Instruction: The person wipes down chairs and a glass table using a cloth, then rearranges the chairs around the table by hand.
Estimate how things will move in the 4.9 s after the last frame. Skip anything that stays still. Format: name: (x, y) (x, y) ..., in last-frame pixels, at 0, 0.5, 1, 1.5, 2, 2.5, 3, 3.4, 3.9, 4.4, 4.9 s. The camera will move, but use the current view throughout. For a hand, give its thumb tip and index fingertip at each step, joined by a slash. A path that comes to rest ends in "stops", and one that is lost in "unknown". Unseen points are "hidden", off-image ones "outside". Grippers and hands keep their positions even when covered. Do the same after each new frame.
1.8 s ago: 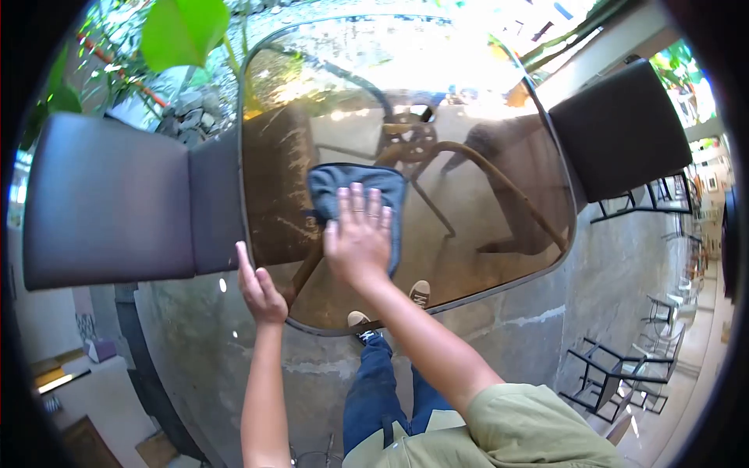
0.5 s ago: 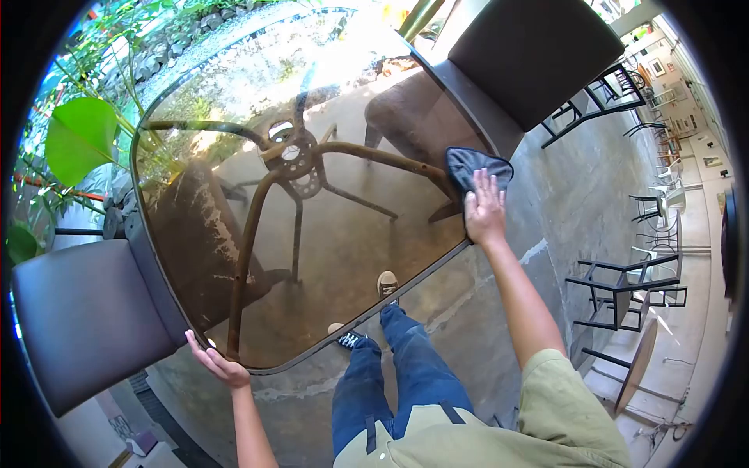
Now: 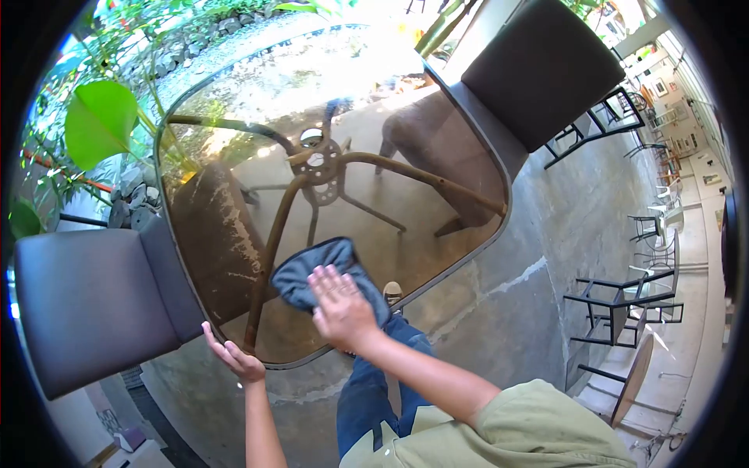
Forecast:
gray and yellow-green cloth: (328, 278) (272, 337) (434, 231) (495, 202) (452, 323) (461, 400) (515, 383) (582, 304) (625, 199) (620, 89) (585, 47)
left hand: (226, 346)/(208, 326) (212, 353)/(202, 337) (363, 330)/(356, 312) (374, 319)/(361, 301) (436, 330)/(433, 313) (492, 402)/(479, 395) (504, 409)/(501, 402) (585, 318)/(580, 310) (646, 231)/(644, 218) (605, 110)/(594, 85) (589, 110)/(579, 79)
right hand: (319, 310)/(316, 275) (268, 373)/(247, 348) (437, 261)/(429, 229) (502, 203)/(499, 196) (453, 305)/(449, 312) (482, 387)/(467, 374) (533, 358)/(523, 354) (585, 289)/(586, 282) (619, 206)/(619, 199) (610, 78)/(606, 79) (578, 42)/(573, 27)

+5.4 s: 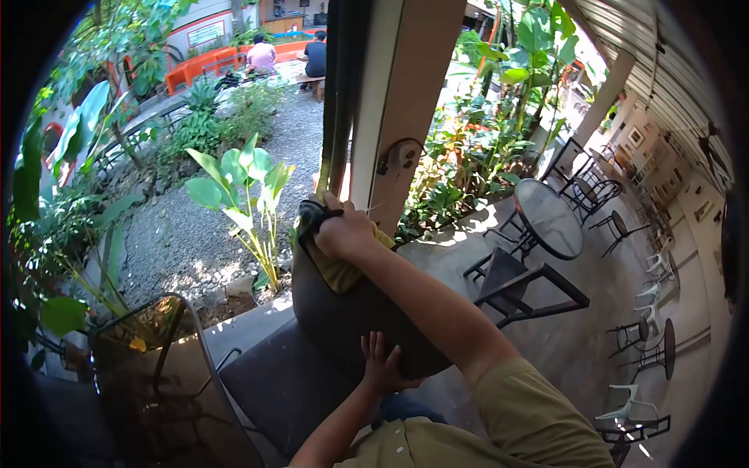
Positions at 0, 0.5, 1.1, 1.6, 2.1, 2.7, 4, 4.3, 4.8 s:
gray and yellow-green cloth: (336, 243) (452, 330) (379, 272) (344, 242) (305, 331) (315, 314) (337, 360) (347, 366) (392, 337)
left hand: (423, 380)/(401, 343) (425, 378)/(403, 341) (432, 374)/(415, 339) (372, 376)/(363, 352) (321, 428)/(287, 408) (320, 430)/(284, 407) (318, 451)/(283, 430) (319, 452)/(282, 430) unknown
right hand: (317, 232)/(322, 214) (438, 339)/(455, 295) (342, 261)/(350, 218) (307, 256)/(297, 228) (289, 323)/(290, 317) (298, 315)/(297, 296) (330, 362)/(319, 346) (339, 367)/(331, 355) (396, 342)/(369, 325)

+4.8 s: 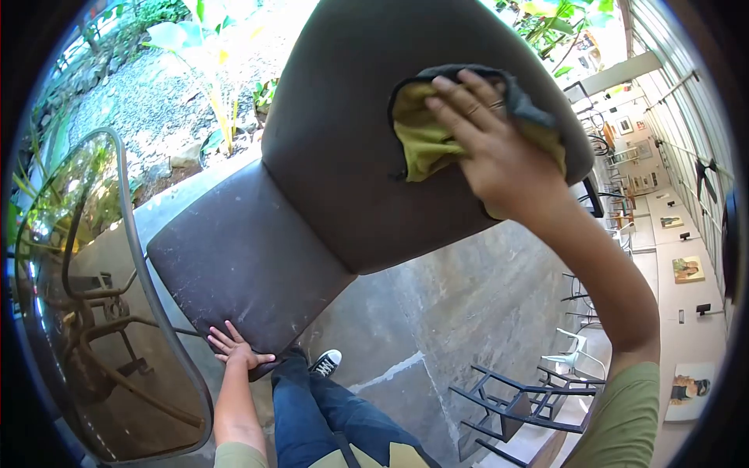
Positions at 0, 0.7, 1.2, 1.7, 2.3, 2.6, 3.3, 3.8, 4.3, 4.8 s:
gray and yellow-green cloth: (468, 129) (425, 192) (346, 265) (473, 200) (358, 236) (341, 316) (351, 373) (445, 401) (479, 391) (455, 383)
right hand: (468, 142)/(434, 102) (400, 223)/(403, 179) (341, 269)/(335, 250) (479, 224)/(466, 181) (351, 252)/(349, 232) (354, 316)/(352, 310) (375, 382)/(360, 362) (441, 408)/(441, 385) (474, 393)/(478, 377) (436, 374)/(442, 358)

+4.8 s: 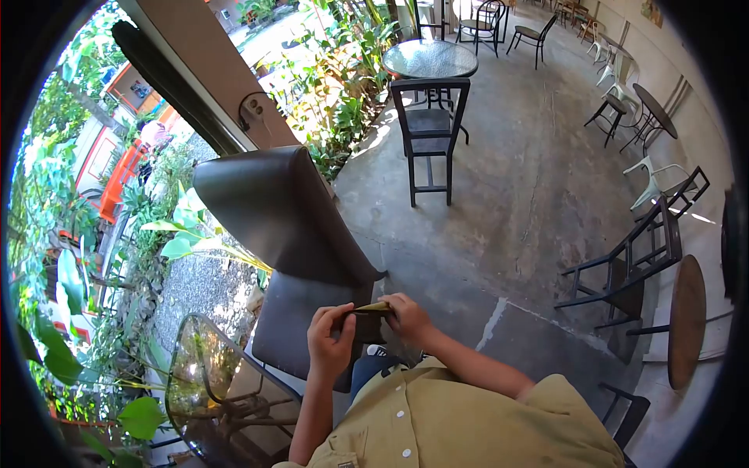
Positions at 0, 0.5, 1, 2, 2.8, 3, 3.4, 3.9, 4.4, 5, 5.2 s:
gray and yellow-green cloth: (370, 314) (386, 305) (406, 322) (377, 333) (329, 271) (339, 285) (353, 314) (360, 323) (366, 311) (360, 326) (350, 320)
left hand: (351, 321)/(350, 310) (351, 313)/(350, 303) (359, 321)/(360, 316) (367, 314)/(364, 305) (291, 291)/(289, 286) (299, 295)/(298, 288) (329, 310)/(328, 298) (336, 329)/(335, 314) (345, 319)/(346, 302) (328, 302)/(338, 291) (307, 299)/(313, 289)
right hand: (389, 314)/(383, 302) (426, 293)/(422, 287) (444, 298)/(445, 299) (400, 317)/(398, 314) (314, 232)/(315, 229) (322, 268)/(315, 261) (352, 306)/(348, 298) (371, 304)/(370, 294) (367, 323)/(361, 302) (391, 327)/(384, 313) (390, 306)/(382, 304)

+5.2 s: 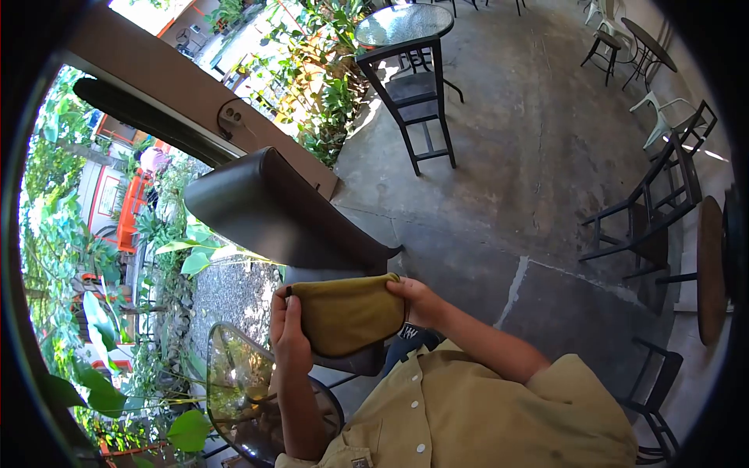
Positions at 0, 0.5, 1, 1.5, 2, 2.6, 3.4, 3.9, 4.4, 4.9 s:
gray and yellow-green cloth: (344, 314) (375, 300) (362, 297) (371, 283) (276, 168) (350, 224) (373, 254) (313, 184) (267, 150) (203, 176)
left hand: (293, 301)/(299, 289) (340, 312)/(342, 303) (352, 310)/(353, 298) (358, 295)/(360, 286) (267, 126)/(277, 124) (247, 128)/(264, 128) (244, 134)/(254, 124) (275, 129)/(279, 133) (251, 129)/(262, 129) (295, 300)/(286, 297)
right hand: (387, 291)/(380, 290) (395, 280)/(393, 269) (375, 333)/(358, 306) (363, 279)/(364, 253) (268, 183)/(274, 151) (343, 234)/(352, 220) (367, 254)/(367, 254) (297, 197)/(309, 195) (253, 165)/(261, 143) (201, 187)/(204, 171)

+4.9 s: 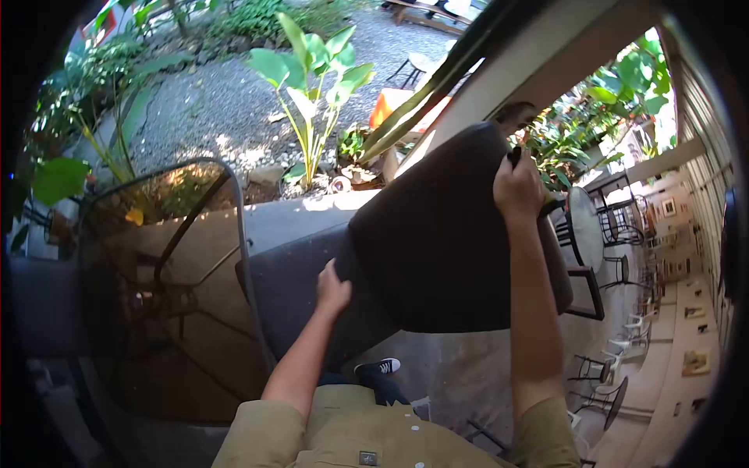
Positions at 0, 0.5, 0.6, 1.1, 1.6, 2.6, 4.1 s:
gray and yellow-green cloth: (518, 161) (450, 138) (426, 154) (380, 201) (376, 200) (376, 325) (339, 343)
left hand: (343, 285)/(332, 264) (323, 346)/(284, 322) (323, 346)/(283, 323) (323, 345)/(283, 328) (323, 346)/(282, 327) (316, 356)/(278, 344) (298, 365)/(276, 361)
right hand: (507, 162)/(518, 155) (408, 165)/(418, 166) (389, 176)/(397, 177) (349, 225)/(356, 223) (354, 219)/(359, 217) (376, 319)/(376, 317) (337, 364)/(331, 351)

